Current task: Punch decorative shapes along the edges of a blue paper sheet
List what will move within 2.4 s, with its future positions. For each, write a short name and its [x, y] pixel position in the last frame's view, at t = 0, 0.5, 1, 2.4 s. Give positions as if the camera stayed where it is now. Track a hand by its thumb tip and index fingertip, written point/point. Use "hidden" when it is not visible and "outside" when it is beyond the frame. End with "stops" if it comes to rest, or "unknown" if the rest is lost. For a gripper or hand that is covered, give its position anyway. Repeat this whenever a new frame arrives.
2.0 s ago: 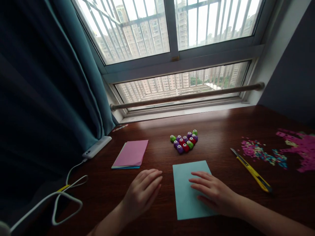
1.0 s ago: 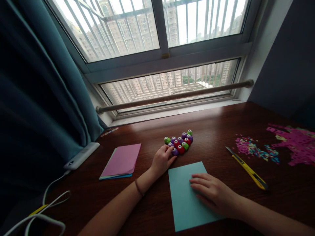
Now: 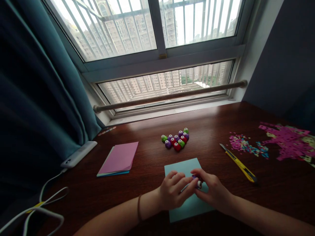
light blue paper sheet: [187, 189] [187, 189] [187, 187] [183, 181]
purple craft punch: [197, 182] [198, 169] [201, 156] [202, 156]
left hand: [192, 190]/[197, 182] [187, 175]/[183, 165] [180, 178]/[172, 164] [173, 162]/[174, 160]
right hand: [196, 188]/[191, 176] [197, 173]/[195, 165] [201, 160]/[200, 154] [204, 159]/[201, 153]

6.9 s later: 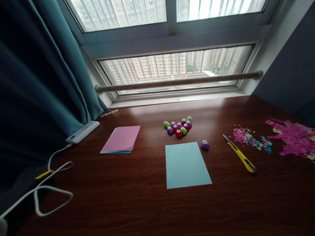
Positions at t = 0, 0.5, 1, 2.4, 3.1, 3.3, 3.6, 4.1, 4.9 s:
light blue paper sheet: [186, 164] [186, 164] [186, 164] [183, 168] [183, 173] [184, 171] [186, 174] [185, 173] [183, 174]
purple craft punch: [205, 145] [205, 145] [205, 145] [204, 146] [203, 145] [203, 145] [202, 146] [202, 147] [201, 150]

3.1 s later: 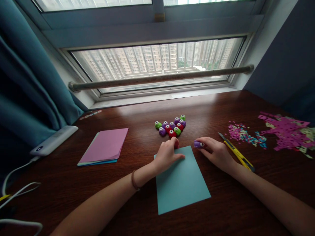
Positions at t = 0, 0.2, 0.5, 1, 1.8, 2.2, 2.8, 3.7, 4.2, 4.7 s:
purple craft punch: [198, 144] [198, 145] [197, 146] [197, 147] [196, 150] stops
left hand: [185, 156]/[180, 147] [183, 148]/[182, 148] [185, 149]/[184, 149] [184, 150]/[185, 150] [185, 152]/[186, 152] [185, 152]/[186, 151] [186, 152]/[187, 150] [186, 151]/[192, 140] [190, 157]/[198, 148] [191, 157]/[198, 148]
right hand: [202, 147]/[197, 142] [202, 147]/[197, 142] [201, 150]/[196, 143] [201, 150]/[195, 143] [198, 154]/[195, 147] [198, 153]/[196, 147] [197, 154]/[194, 149] [197, 155]/[193, 143] [199, 157]/[195, 154] [200, 157]/[194, 153]

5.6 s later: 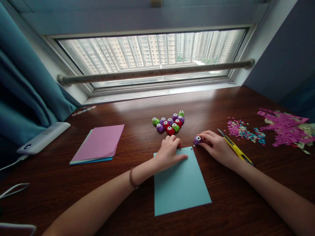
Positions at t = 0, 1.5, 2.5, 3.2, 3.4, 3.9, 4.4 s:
purple craft punch: [197, 140] [201, 136] [201, 136] [201, 136] [201, 136] [210, 125] [211, 127]
tiny blue paper cutout: [194, 146] [193, 146] [228, 119] hidden hidden hidden hidden
right hand: [200, 142]/[196, 139] [195, 145]/[195, 146] [230, 120]/[230, 121] [225, 122]/[223, 120] [202, 144]/[194, 142] [219, 133]/[203, 128] [173, 132]/[173, 130]

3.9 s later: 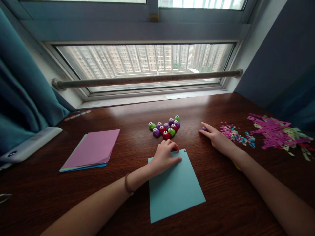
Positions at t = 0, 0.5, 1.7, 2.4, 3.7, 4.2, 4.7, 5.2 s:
red craft punch: [166, 135] [165, 136] [193, 143] [190, 149] [190, 153] [187, 154] stops
left hand: [182, 159]/[178, 152] [182, 159]/[179, 150] [184, 173]/[179, 150] [184, 175]/[177, 148] [184, 177]/[177, 150] [185, 178]/[178, 151] stops
right hand: [213, 137]/[198, 132] [168, 136]/[168, 134] [195, 147]/[192, 140] [192, 153]/[190, 148] [191, 157]/[189, 152] stops

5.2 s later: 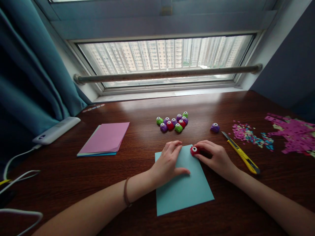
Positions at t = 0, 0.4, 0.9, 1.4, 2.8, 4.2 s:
left hand: [191, 175]/[185, 147] [191, 175]/[185, 149] [192, 175]/[186, 151] [192, 175]/[186, 152] [193, 177]/[186, 151] [194, 167]/[188, 140]
right hand: [197, 154]/[194, 149] [197, 154]/[194, 149] [196, 155]/[194, 149] [196, 158]/[195, 150] [196, 155]/[193, 145] [197, 153]/[192, 141]

